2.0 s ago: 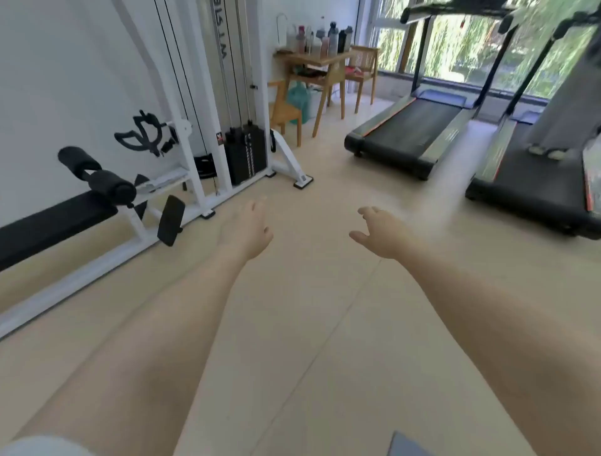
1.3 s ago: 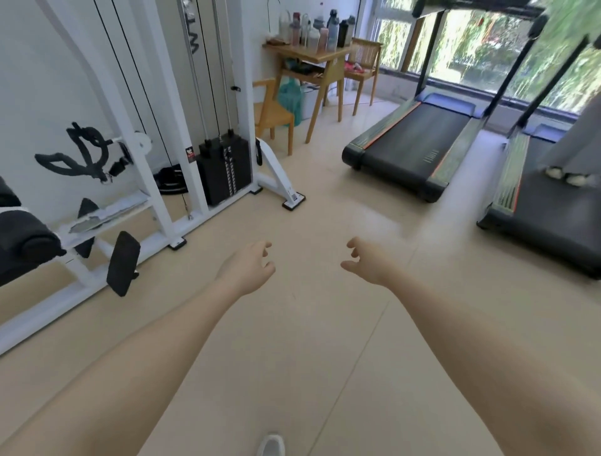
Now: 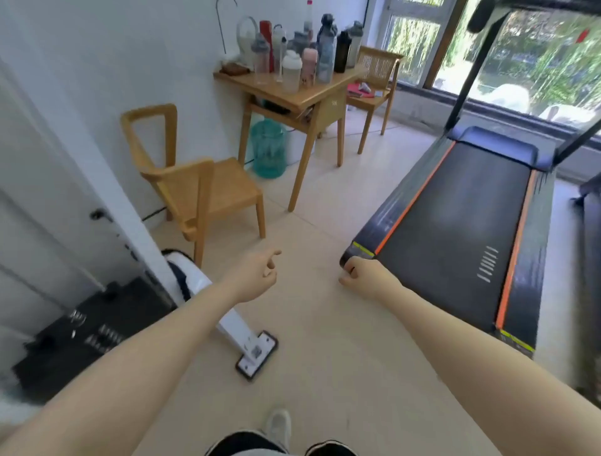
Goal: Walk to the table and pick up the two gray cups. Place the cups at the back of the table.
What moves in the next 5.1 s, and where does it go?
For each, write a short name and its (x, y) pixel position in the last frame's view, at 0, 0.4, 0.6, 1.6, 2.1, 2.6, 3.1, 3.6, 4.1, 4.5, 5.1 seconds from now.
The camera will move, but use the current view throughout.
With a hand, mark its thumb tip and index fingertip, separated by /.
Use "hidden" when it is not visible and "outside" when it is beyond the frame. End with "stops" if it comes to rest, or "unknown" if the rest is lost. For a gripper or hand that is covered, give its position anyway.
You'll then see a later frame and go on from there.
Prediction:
smoky gray shaker cup: (354, 45) (354, 45) (354, 45) (354, 45) (354, 45) (353, 43) outside outside outside (256, 12) (252, 41)
clear shaker cup with gray lid: hidden hidden hidden (328, 39) (328, 39) (329, 40) outside outside outside (240, 11) (241, 50)
left hand: (277, 267)/(281, 247) (314, 129)/(315, 118) (325, 94)/(326, 88) (355, 25)/(357, 20) (348, 20)/(341, 11) (340, 33)/(323, 21) outside outside outside (248, 10)/outside (250, 46)/(230, 31)
right hand: (339, 277)/(346, 269) (350, 137)/(355, 136) (357, 94)/(360, 95) (360, 40)/(364, 36) (359, 30)/(357, 14) (357, 37)/(351, 23) outside outside outside (256, 10)/outside (258, 42)/(248, 29)

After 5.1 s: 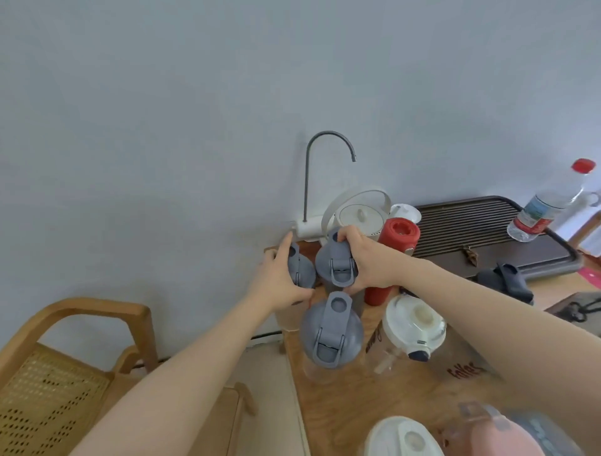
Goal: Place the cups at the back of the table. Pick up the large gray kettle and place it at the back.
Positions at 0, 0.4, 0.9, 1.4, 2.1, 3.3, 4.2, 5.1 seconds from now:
smoky gray shaker cup: (338, 266) (350, 262) (359, 263) (362, 264) (375, 261) stops
clear shaker cup with gray lid: (296, 282) (302, 285) (319, 277) (323, 275) (314, 279) stops
large gray bottle with black cap: hidden hidden hidden hidden outside (507, 161) (343, 161) (258, 179)
red thermos: (393, 254) (393, 254) (393, 254) (393, 254) (393, 254) (393, 254) (407, 260) (408, 243)
left hand: (314, 292)/(288, 231) (323, 268)/(296, 248) (332, 258)/(316, 262) (337, 247)/(324, 223) outside (539, 175)/(503, 102) (359, 179)/(317, 126) (272, 199)/(221, 146)
right hand: (340, 295)/(336, 240) (342, 261)/(346, 223) (354, 270)/(358, 219) (364, 263)/(369, 225) outside (451, 230)/(438, 201) (390, 242)/(378, 200) (303, 248)/(300, 213)

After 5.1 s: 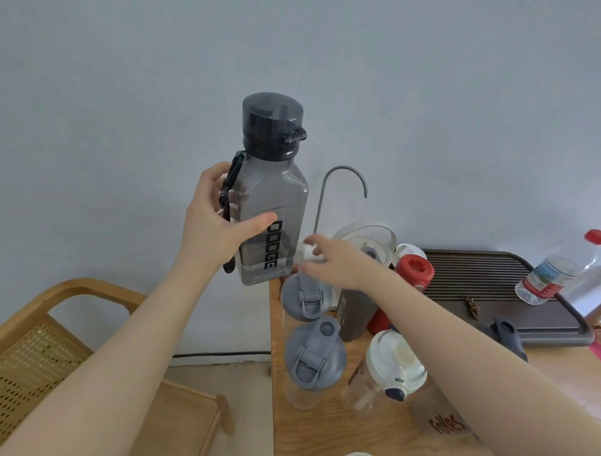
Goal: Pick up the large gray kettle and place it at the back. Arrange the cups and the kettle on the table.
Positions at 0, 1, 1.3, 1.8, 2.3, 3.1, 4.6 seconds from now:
smoky gray shaker cup: (358, 306) (358, 306) (358, 306) (358, 306) (358, 306) (358, 306) (392, 291)
clear shaker cup with gray lid: (306, 299) (317, 293) (318, 297) (321, 296) (345, 289) stops
large gray bottle with black cap: (269, 197) (271, 288) (282, 282) (284, 285) (286, 287) (291, 283) (305, 272)
red thermos: (404, 287) (404, 287) (404, 287) (404, 287) (395, 296) (427, 320) (440, 325)
left hand: (276, 216)/(242, 164) (280, 302)/(251, 273) (293, 313)/(258, 279) (286, 323)/(267, 288) (293, 322)/(280, 286) (305, 313)/(285, 269) (294, 302)/(274, 263)
right hand: (300, 267)/(305, 235) (300, 307)/(309, 270) (294, 301)/(316, 270) (311, 317)/(308, 270) (387, 256)/(391, 242) (410, 320)/(413, 278) (379, 272)/(393, 232)

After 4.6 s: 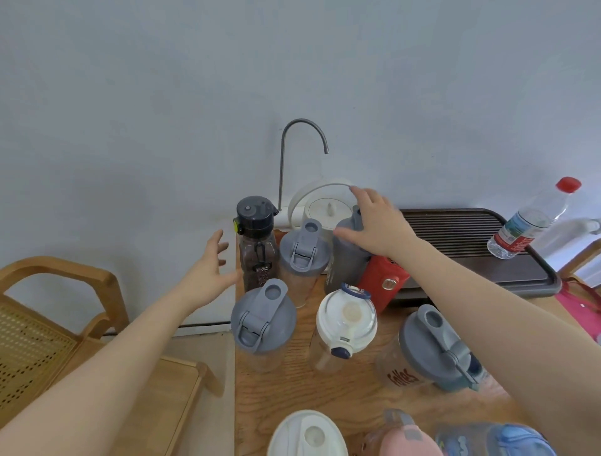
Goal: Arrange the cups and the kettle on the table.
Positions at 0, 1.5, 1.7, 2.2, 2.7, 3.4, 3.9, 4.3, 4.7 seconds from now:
smoky gray shaker cup: (349, 250) (357, 240) stops
clear shaker cup with gray lid: (263, 326) (265, 319) (266, 313) (270, 318) (255, 310) stops
clear bottle with white lid and navy loop: (344, 329) (332, 331) (313, 320) (312, 306) (320, 307) (308, 301) stops
red thermos: (383, 280) (383, 280) (383, 280) (383, 280) (388, 301) (377, 323) (363, 316) (355, 309) (366, 319)
gray-lidded shaker with coffee lettering: (427, 353) (427, 353) (427, 353) (427, 353) (427, 353) (427, 353) (390, 319) (379, 294) (398, 299)
left hand: (245, 268)/(224, 227) (268, 343)/(280, 263) (270, 337)/(274, 260) (296, 345)/(283, 258) (334, 315)/(336, 259) (390, 330)/(376, 252) (388, 313)/(385, 260) (379, 309)/(383, 257) (404, 330)/(399, 279)
right hand: (333, 231)/(350, 188) (331, 344)/(314, 292) (312, 334)/(295, 289) (311, 324)/(303, 255) (382, 285)/(381, 247) (402, 328)/(402, 258) (407, 348)/(400, 277) (389, 315)/(397, 258) (423, 337)/(409, 287)

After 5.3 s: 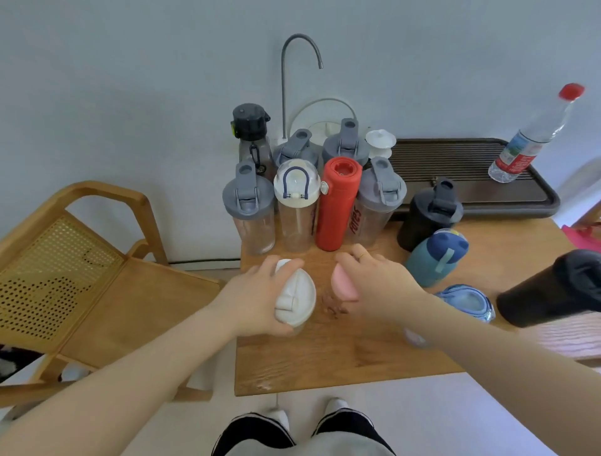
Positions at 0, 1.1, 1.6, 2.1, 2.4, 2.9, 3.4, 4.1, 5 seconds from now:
white-lidded shaker cup: (292, 297) (273, 261) (273, 261) (273, 261) (273, 261) (273, 261) (277, 261) (273, 251) (267, 250)
pink-lidded bottle: (343, 288) (342, 259) (342, 259) (342, 259) (349, 258) (411, 268) (412, 273) (412, 273) (416, 263)
tall black shaker cup: (554, 290) (552, 289) (536, 274) (555, 196) (508, 189) (503, 182) (366, 213) (316, 240) (318, 232)
clear bottle with light blue lid: (455, 312) (455, 312) (444, 313) (495, 302) (499, 306) stops
left hand: (296, 329)/(305, 258) (466, 302)/(463, 262) (474, 338)/(474, 287) (527, 325)/(500, 272) (378, 260)/(352, 222) (436, 288)/(415, 237) (301, 283)/(290, 214) (273, 275)/(276, 230) (429, 280)/(426, 227)
right hand: (337, 302)/(332, 255) (578, 266)/outside (563, 277)/outside outside (565, 208)/outside (533, 188)/(597, 111) (366, 235)/(388, 163) (311, 259)/(317, 202) (441, 272)/(427, 232)

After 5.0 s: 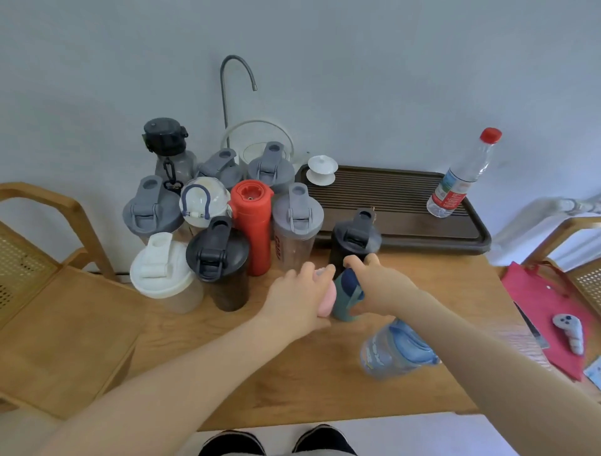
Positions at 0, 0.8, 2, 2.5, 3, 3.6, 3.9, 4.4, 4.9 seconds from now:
clear shaker cup with gray lid: (223, 168) (223, 168) (223, 168) (223, 168) (223, 168) (210, 170) (208, 175) (199, 171) (180, 169)
clear shaker cup with gray lid: (155, 212) (155, 212) (155, 212) (155, 212) (155, 212) (162, 204) (161, 206) (156, 208) (137, 213)
pink-lidded bottle: (322, 296) (279, 293) (273, 276) stops
small teal bottle with navy lid: (348, 293) (312, 284) (319, 285) (312, 292) stops
clear bottle with light blue lid: (399, 349) (399, 349) (353, 287) (351, 294) stops
short black shaker cup: (355, 238) (355, 238) (355, 238) (339, 239) (346, 237) hidden hidden hidden (306, 240)
left hand: (331, 316)/(334, 259) (278, 312)/(286, 251) (313, 304)/(331, 263) (318, 241)/(319, 204) (314, 239)/(309, 210) (177, 218)/(146, 172) (173, 225)/(150, 170) (172, 226)/(149, 169) (152, 231)/(126, 176)
right hand: (351, 307)/(345, 263) (315, 291)/(318, 251) (339, 286)/(350, 245) (333, 243)/(345, 215) (327, 234)/(322, 196) (217, 160)/(227, 164) (194, 157)/(221, 166) (202, 150)/(219, 141) (198, 199)/(219, 161)

